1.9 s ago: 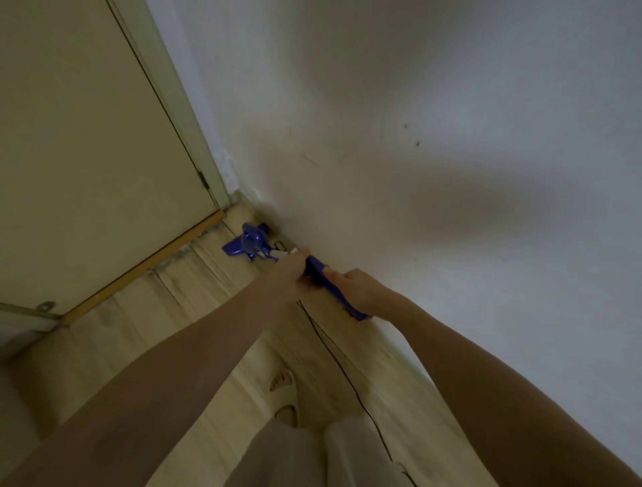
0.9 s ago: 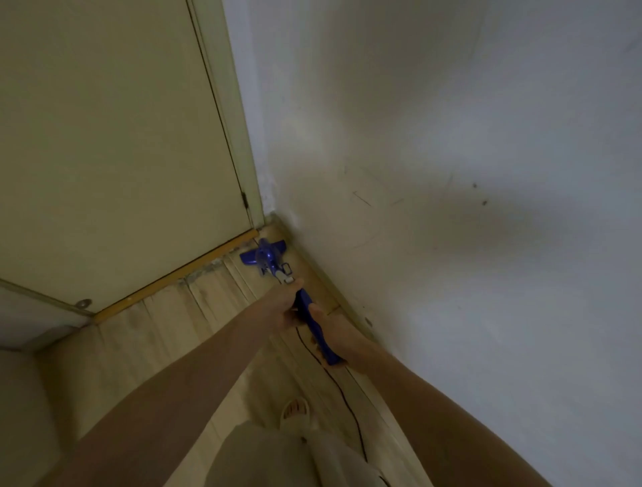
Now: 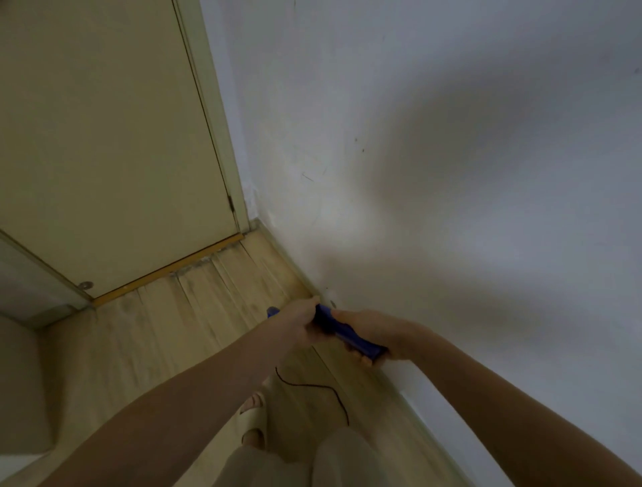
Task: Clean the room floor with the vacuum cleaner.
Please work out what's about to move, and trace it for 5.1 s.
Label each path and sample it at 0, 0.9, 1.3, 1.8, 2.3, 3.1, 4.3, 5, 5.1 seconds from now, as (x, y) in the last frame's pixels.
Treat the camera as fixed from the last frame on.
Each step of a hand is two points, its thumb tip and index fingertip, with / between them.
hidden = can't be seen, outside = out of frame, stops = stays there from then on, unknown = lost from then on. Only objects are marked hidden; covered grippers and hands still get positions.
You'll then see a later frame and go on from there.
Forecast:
blue corded stick vacuum cleaner: (322, 316) (268, 273) (222, 233) (203, 258) (172, 329) (55, 303) outside outside outside
left hand: (322, 303)/(322, 312) (270, 262)/(273, 271) (226, 221)/(231, 234) (205, 247)/(210, 258) (172, 321)/(184, 324) (57, 290)/(70, 300) outside outside outside
right hand: (334, 307)/(342, 339) (273, 273)/(278, 298) (225, 232)/(226, 256) (204, 256)/(212, 282) (174, 321)/(191, 347) (55, 298)/(69, 321) outside outside outside

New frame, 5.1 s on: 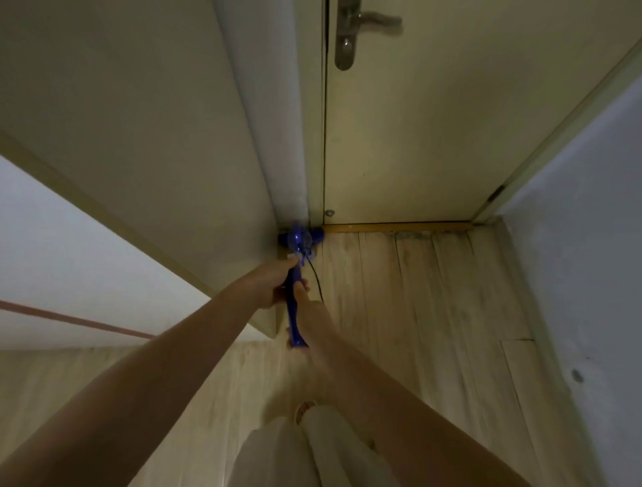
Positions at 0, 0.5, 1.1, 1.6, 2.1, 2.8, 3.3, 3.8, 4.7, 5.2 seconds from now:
blue corded stick vacuum cleaner: (293, 276) (306, 281) (336, 312) (424, 444) outside (369, 365) (404, 409) outside (380, 357) (438, 404)
left hand: (300, 256)/(301, 272) (310, 264)/(313, 276) (340, 295)/(341, 304) (422, 414)/(420, 418) (422, 462)/(432, 483) (373, 343)/(371, 348) (416, 389)/(408, 391) outside (388, 334)/(388, 350) (444, 382)/(443, 395)
right hand: (296, 283)/(289, 307) (308, 288)/(302, 317) (347, 319)/(342, 351) (456, 462)/(439, 486) outside (384, 379)/(372, 408) (431, 431)/(423, 466) outside (390, 376)/(383, 403) (459, 428)/(453, 469)

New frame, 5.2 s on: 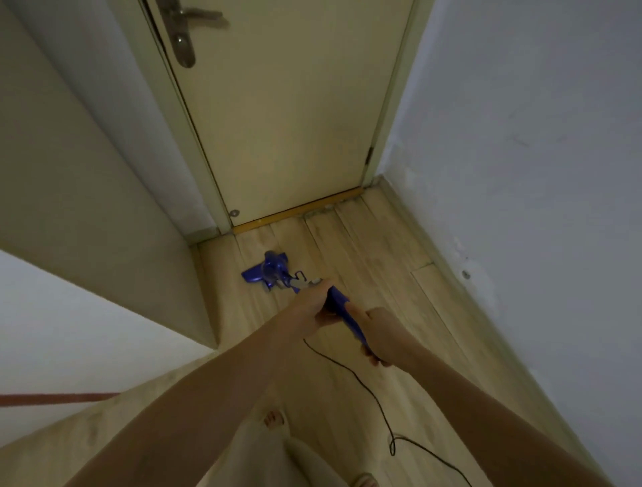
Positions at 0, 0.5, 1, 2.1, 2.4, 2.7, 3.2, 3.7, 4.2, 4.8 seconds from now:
blue corded stick vacuum cleaner: (334, 297) (406, 405) (357, 377) (364, 323) (415, 383) (404, 468) outside outside outside outside
left hand: (338, 283)/(339, 293) (412, 376)/(407, 391) (374, 354)/(366, 368) (370, 305)/(370, 315) (411, 361)/(415, 369) (383, 427)/(393, 437) outside outside outside outside
right hand: (348, 302)/(355, 335) (432, 425)/(428, 464) (366, 395)/(355, 425) (372, 331)/(374, 367) (435, 394)/(450, 436) (434, 484)/outside outside outside outside outside

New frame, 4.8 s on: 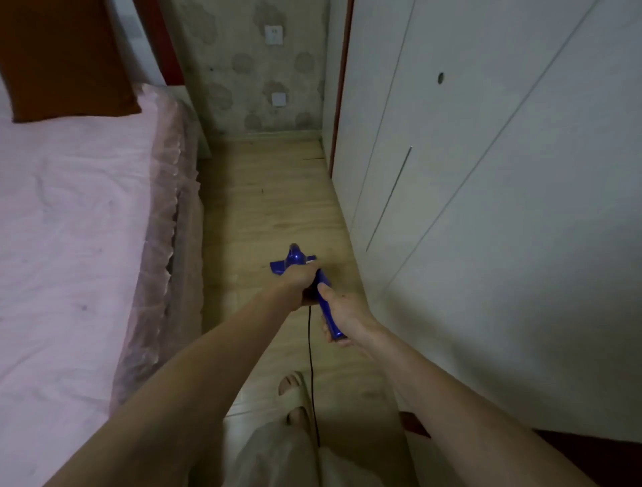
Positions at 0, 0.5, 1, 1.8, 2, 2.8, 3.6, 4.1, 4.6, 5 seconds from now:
blue corded stick vacuum cleaner: (318, 279) (293, 177) (282, 112) (264, 77) (272, 79) (263, 95) (265, 80) (270, 85) (249, 95) (260, 99)
left hand: (322, 265)/(323, 276) (297, 171)/(298, 180) (286, 105)/(288, 115) (269, 77)/(270, 81) (278, 79)/(278, 84) (274, 95)/(274, 106) (274, 78)/(272, 84) (279, 88)/(277, 90) (263, 99)/(262, 110) (274, 99)/(269, 107)
right hand: (321, 282)/(320, 305) (293, 170)/(295, 196) (282, 106)/(283, 128) (265, 70)/(263, 90) (272, 69)/(271, 89) (258, 84)/(254, 100) (263, 75)/(260, 93) (269, 77)/(264, 96) (243, 83)/(235, 96) (257, 92)/(251, 109)

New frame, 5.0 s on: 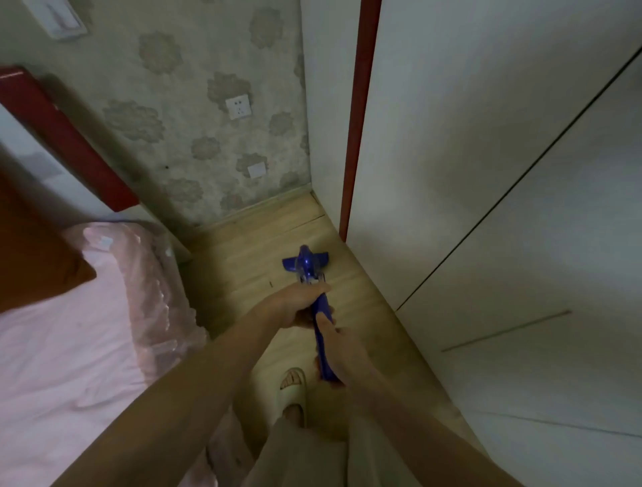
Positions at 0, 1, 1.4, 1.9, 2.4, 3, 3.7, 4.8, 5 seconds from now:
blue corded stick vacuum cleaner: (319, 304) (298, 217) (296, 200) (299, 218) (347, 315) (326, 392) (357, 375) (298, 320) (274, 285)
left hand: (332, 286)/(329, 300) (306, 207)/(307, 218) (303, 192)/(303, 200) (307, 213)/(306, 218) (357, 302)/(357, 313) (348, 370)/(342, 380) (371, 353)/(370, 368) (300, 302)/(298, 308) (277, 272)/(279, 279)
right hand: (322, 312)/(317, 338) (296, 216)/(294, 242) (295, 197)/(295, 224) (297, 217)/(298, 244) (350, 322)/(348, 361) (321, 410)/(307, 430) (352, 387)/(345, 407) (302, 326)/(311, 355) (279, 290)/(287, 312)

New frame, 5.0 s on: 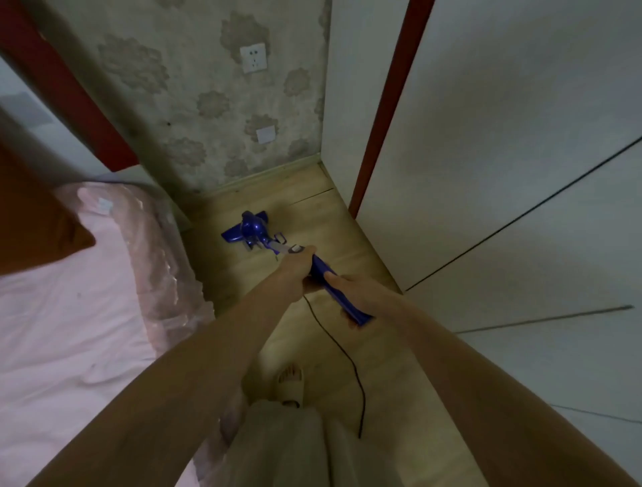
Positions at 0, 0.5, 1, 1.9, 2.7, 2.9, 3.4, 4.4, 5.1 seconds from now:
blue corded stick vacuum cleaner: (316, 265) (259, 231) (264, 257) (406, 371) (277, 281) (274, 293) (364, 469) outside outside
left hand: (317, 250)/(319, 258) (264, 216)/(265, 228) (266, 239)/(270, 251) (403, 347)/(405, 351) (281, 266)/(283, 273) (276, 277)/(281, 285) (358, 424)/(373, 445) outside outside
right hand: (326, 271)/(331, 295) (264, 235)/(268, 257) (269, 260)/(278, 286) (436, 383)/(461, 414) (290, 286)/(299, 313) (287, 300)/(296, 327) outside outside outside

